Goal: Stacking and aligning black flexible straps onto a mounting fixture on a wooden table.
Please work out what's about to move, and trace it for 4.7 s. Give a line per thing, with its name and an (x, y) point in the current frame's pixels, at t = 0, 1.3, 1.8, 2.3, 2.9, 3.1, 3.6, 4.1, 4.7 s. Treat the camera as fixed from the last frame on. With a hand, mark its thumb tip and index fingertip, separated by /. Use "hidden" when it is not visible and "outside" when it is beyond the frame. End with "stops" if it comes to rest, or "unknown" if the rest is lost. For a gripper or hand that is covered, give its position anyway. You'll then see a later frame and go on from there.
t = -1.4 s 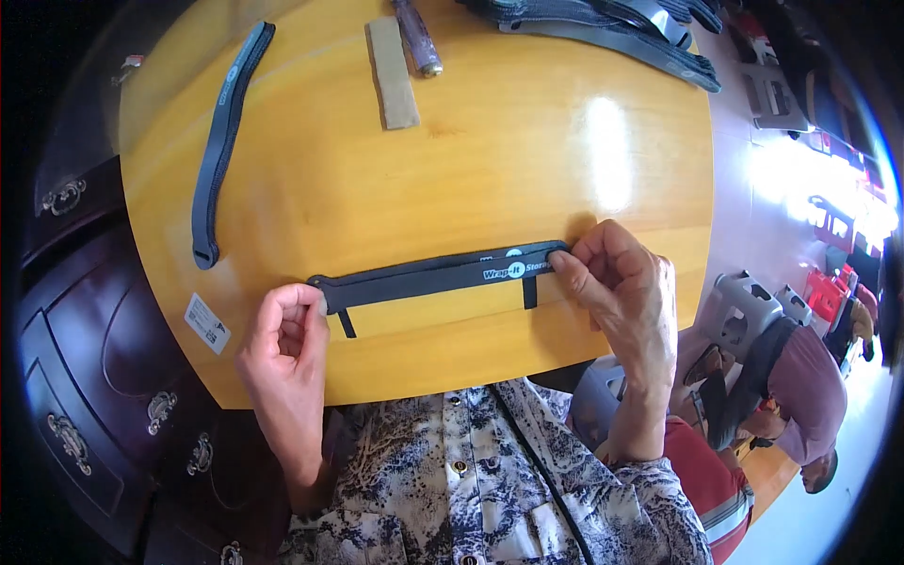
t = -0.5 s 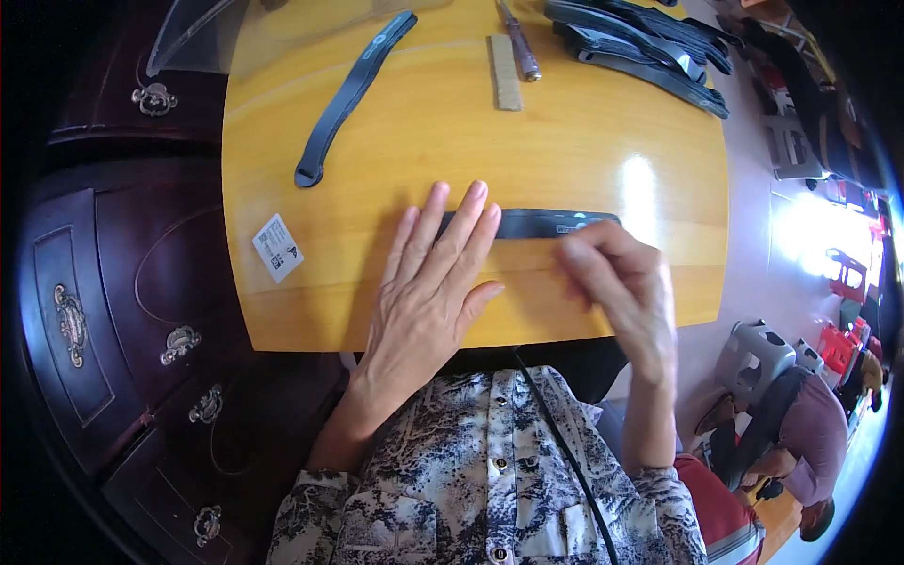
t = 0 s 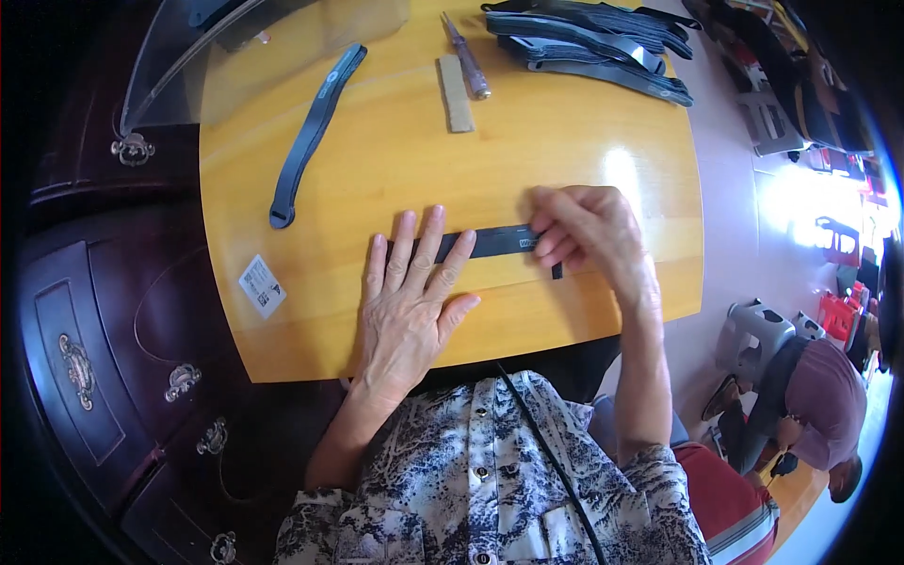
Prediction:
bundle of stuck-together black straps: (311, 131) (311, 131) (312, 133) (281, 242) (266, 259) (281, 238) (305, 220) (289, 237) (279, 244)
left hand: (474, 301)/(467, 229) (466, 295)/(463, 227) (302, 211)/(269, 193) (292, 301)/(245, 276) (329, 309)/(292, 290) (345, 298)/(321, 275) (360, 298)/(350, 269) (355, 313)/(325, 282) (302, 318)/(270, 288)
right hand: (544, 192)/(541, 230) (523, 265)/(515, 192) (500, 302)/(489, 265) (343, 340)/(334, 314) (336, 321)/(324, 297) (361, 298)/(351, 276) (382, 294)/(384, 278) (364, 300)/(368, 297) (313, 311)/(315, 302)

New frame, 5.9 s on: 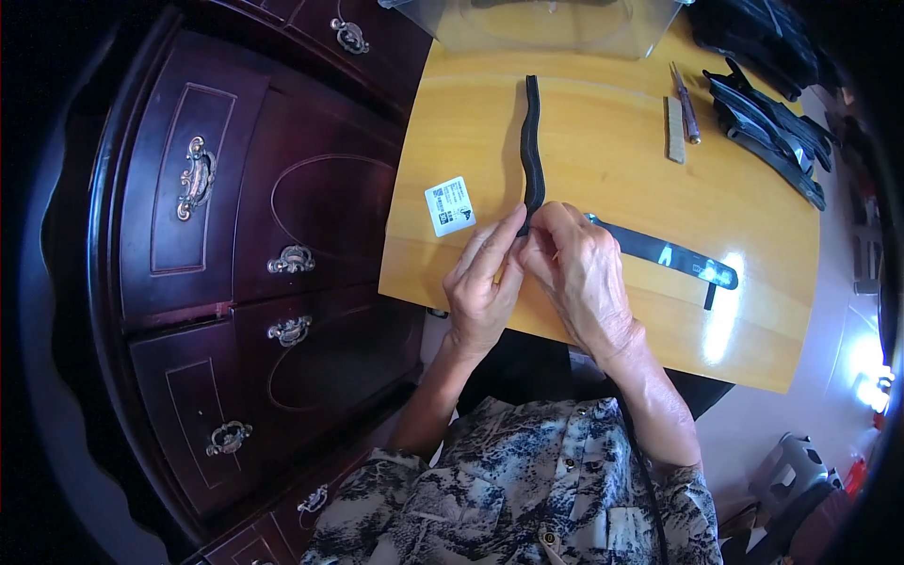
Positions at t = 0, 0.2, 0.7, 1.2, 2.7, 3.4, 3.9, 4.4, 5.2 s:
bundle of stuck-together black straps: (531, 155) (535, 158) (544, 163) (534, 157) (524, 154) (541, 147) (538, 148) (551, 171) (544, 135)
left hand: (515, 242)/(518, 208) (522, 247)/(517, 213) (517, 251)/(509, 206) (519, 242)/(516, 208) (500, 238)/(495, 206) (509, 229)/(510, 197) (520, 247)/(525, 207) (493, 226)/(490, 197) (508, 242)/(514, 228)
right hand: (528, 238)/(544, 233) (531, 242)/(548, 239) (529, 254)/(547, 251) (516, 245)/(533, 250) (501, 239)/(519, 244) (526, 222)/(528, 229) (530, 232)/(550, 245) (519, 244)/(539, 250) (508, 307)/(543, 209)

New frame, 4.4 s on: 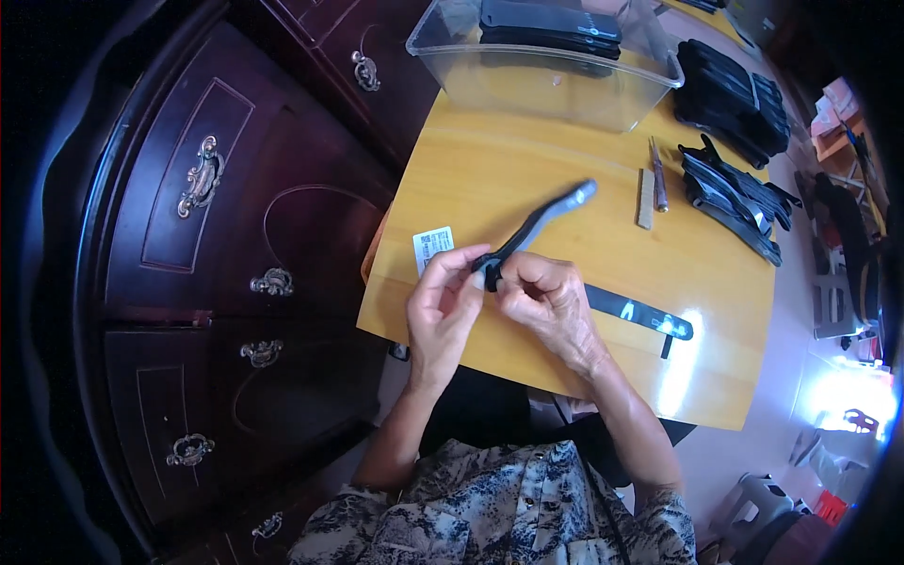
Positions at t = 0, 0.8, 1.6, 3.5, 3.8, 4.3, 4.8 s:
bundle of stuck-together black straps: (533, 227) (532, 195) hidden (515, 191) stops
black logo strap: hidden (546, 200) (668, 225) (613, 349) (614, 337) (616, 328) (614, 321)
left hand: (480, 272)/(481, 246) (499, 287)/(504, 275) (541, 374)/(551, 367) (546, 322)/(555, 316) (541, 313)/(547, 309) (541, 309)/(541, 299) (542, 301)/(543, 293)
right hand: (503, 290)/(520, 297) (497, 343)/(532, 260) (750, 98)/(724, 113) (672, 374)/(671, 377) (684, 356)/(675, 359) (696, 352)/(689, 355) (706, 347)/(696, 358)

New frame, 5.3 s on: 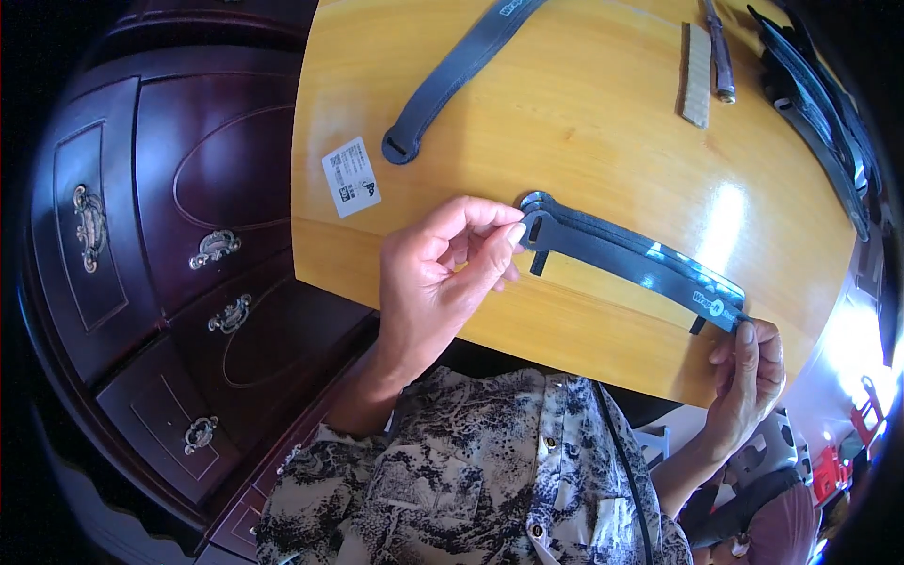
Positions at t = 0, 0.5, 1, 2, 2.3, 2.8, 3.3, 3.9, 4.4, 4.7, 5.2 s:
black logo strap: (629, 264) (628, 263) (630, 262) (628, 264) (625, 263) (632, 264) (639, 269) (651, 275) stops
left hand: (518, 230)/(518, 224) (519, 229)/(517, 226) (523, 234)/(517, 225) (526, 233)/(514, 228) (522, 230)/(511, 223) (513, 240)/(517, 225) (502, 235)/(511, 217) (501, 231)/(504, 217) stops
right hand: (751, 325)/(738, 330) (753, 322)/(737, 327) (755, 321)/(737, 324) (753, 318)/(740, 327) (750, 318)/(738, 329) (748, 316)/(736, 326) (735, 316)/(730, 325) (728, 313)/(731, 325) (726, 312)/(728, 327) (725, 314)/(727, 329) (734, 301)/(746, 313)

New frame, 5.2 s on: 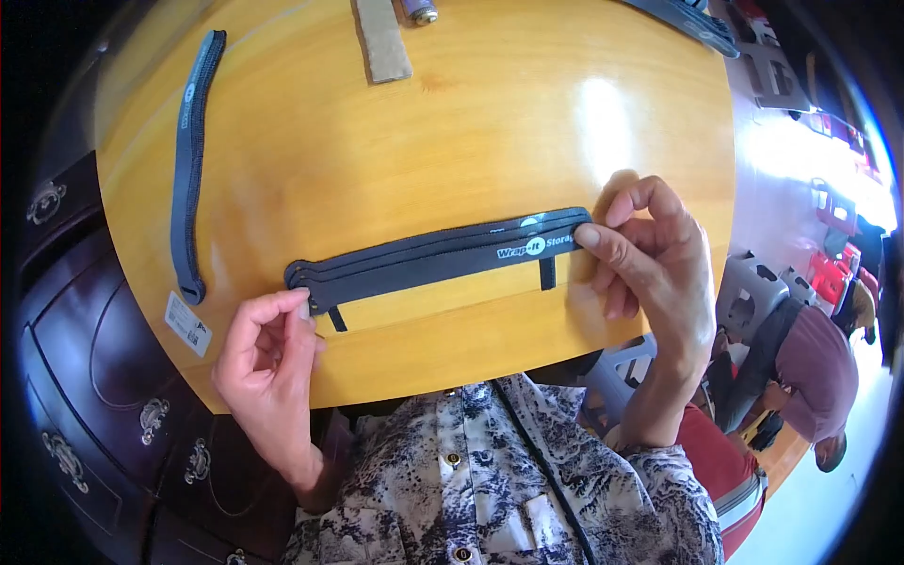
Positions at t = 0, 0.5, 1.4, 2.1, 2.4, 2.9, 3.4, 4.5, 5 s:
bundle of stuck-together black straps: (188, 162) (188, 162) (188, 162) (188, 162) (188, 162) (188, 162) (188, 162) (184, 207) (179, 283)
black logo strap: (444, 266) (414, 285) stops
left hand: (302, 310)/(299, 298) (289, 307)/(289, 283) (400, 339)/(362, 252) (395, 328)/(339, 235) (437, 329)/(413, 233) (430, 310)/(442, 238) (238, 286)/(167, 273) (221, 295)/(173, 295) (273, 351)/(198, 365)
right hand: (587, 225)/(612, 227) (612, 240)/(618, 239) (451, 291)/(485, 289) (571, 214)/(586, 218) (461, 309)/(442, 217) (498, 294)/(504, 177) (472, 329)/(444, 238) (325, 350)/(257, 273) (294, 387)/(268, 367)

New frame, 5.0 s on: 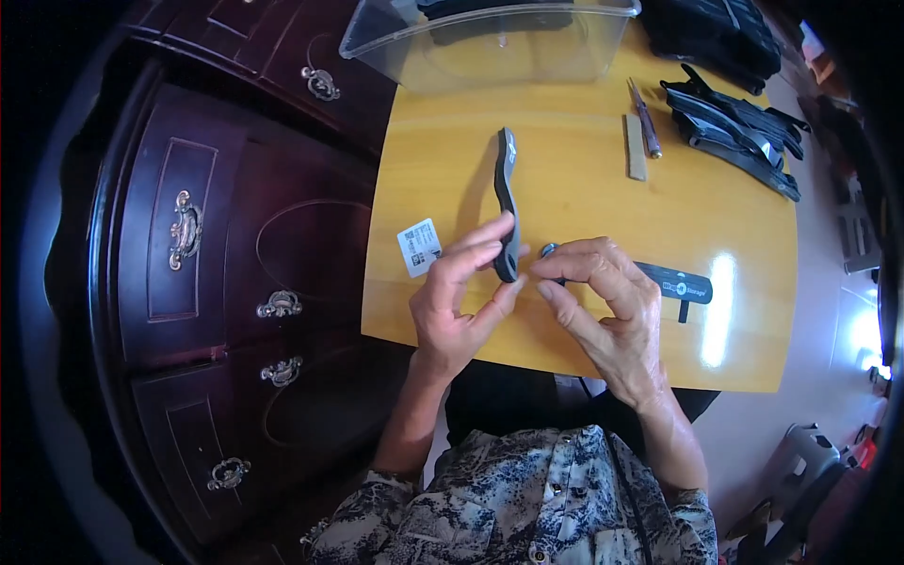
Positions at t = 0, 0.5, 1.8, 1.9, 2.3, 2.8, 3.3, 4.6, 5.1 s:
bundle of stuck-together black straps: (506, 201) (531, 203) (475, 212) (484, 206) (470, 205) (472, 198) (476, 203) (469, 199) (456, 201)
left hand: (521, 282)/(494, 244) (545, 287)/(546, 254) (501, 286)/(491, 255) (494, 284)/(485, 261) (472, 279)/(463, 262) (446, 275)/(445, 262) (457, 279)/(451, 268) (473, 271)/(464, 258) (464, 271)/(457, 258)
right hand: (549, 293)/(548, 268) (569, 287)/(569, 270) (520, 273)/(527, 270) (507, 273)/(516, 270) (482, 275)/(488, 275) (470, 275)/(474, 257) (484, 272)/(482, 262) (488, 273)/(497, 261) (470, 265)/(484, 251)

